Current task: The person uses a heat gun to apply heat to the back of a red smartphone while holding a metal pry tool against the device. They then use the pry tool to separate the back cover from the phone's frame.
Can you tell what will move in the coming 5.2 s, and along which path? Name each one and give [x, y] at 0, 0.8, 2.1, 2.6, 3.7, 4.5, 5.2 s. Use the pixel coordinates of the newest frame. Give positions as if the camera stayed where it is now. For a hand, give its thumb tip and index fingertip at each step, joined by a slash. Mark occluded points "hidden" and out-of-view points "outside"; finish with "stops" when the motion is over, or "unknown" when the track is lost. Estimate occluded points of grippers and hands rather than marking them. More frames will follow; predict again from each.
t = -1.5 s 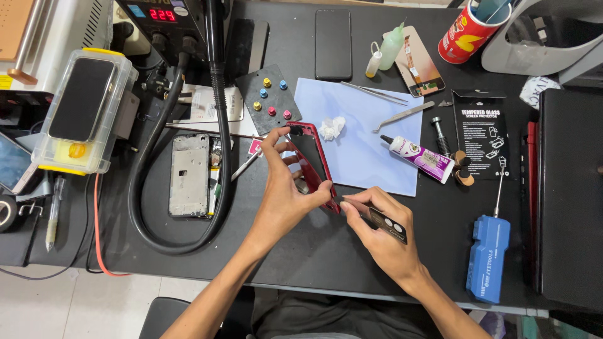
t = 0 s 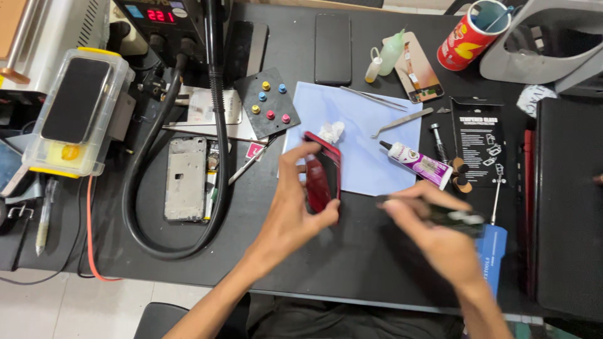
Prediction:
red smartphone: [322, 176] [339, 204] [344, 207] [341, 201] [321, 182] stops
metal pry tool with black label: [432, 213] [445, 209] [429, 189] [431, 185] [425, 223] [417, 224] [417, 211]
left hand: [335, 204]/[311, 145] [326, 223]/[359, 182] [331, 224]/[339, 175] [334, 227]/[318, 157] [312, 210]/[298, 146] [312, 212]/[294, 145] [316, 212]/[296, 150]
right hand: [390, 208]/[392, 204] [404, 206]/[405, 198] [396, 198]/[395, 191] [400, 195]/[395, 191] [388, 217]/[391, 218] [377, 219]/[376, 215] [380, 211]/[379, 206]

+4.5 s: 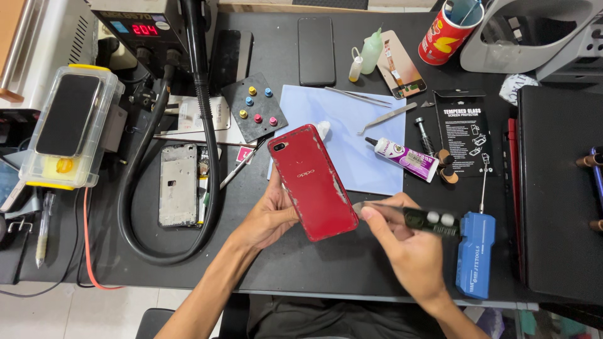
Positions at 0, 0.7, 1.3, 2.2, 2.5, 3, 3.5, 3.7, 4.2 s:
red smartphone: [313, 183] [317, 184] [319, 185] [322, 184] [318, 208] [307, 208] stops
metal pry tool with black label: [408, 217] [407, 204] [404, 200] [434, 173] [430, 185] [392, 198] [389, 201] [389, 201] [385, 205]
left hand: [305, 211]/[285, 148] [310, 211]/[287, 152] [310, 211]/[290, 155] [307, 207]/[303, 154] [299, 211]/[320, 189] [278, 215]/[308, 195] [273, 221]/[329, 199] [273, 223]/[332, 205] [276, 224]/[331, 205]
right hand: [369, 214]/[368, 211] [371, 207]/[371, 202] [370, 207]/[368, 203] [401, 177]/[392, 178] [395, 194]/[392, 186] [363, 207]/[360, 201] [358, 209]/[356, 202] stops

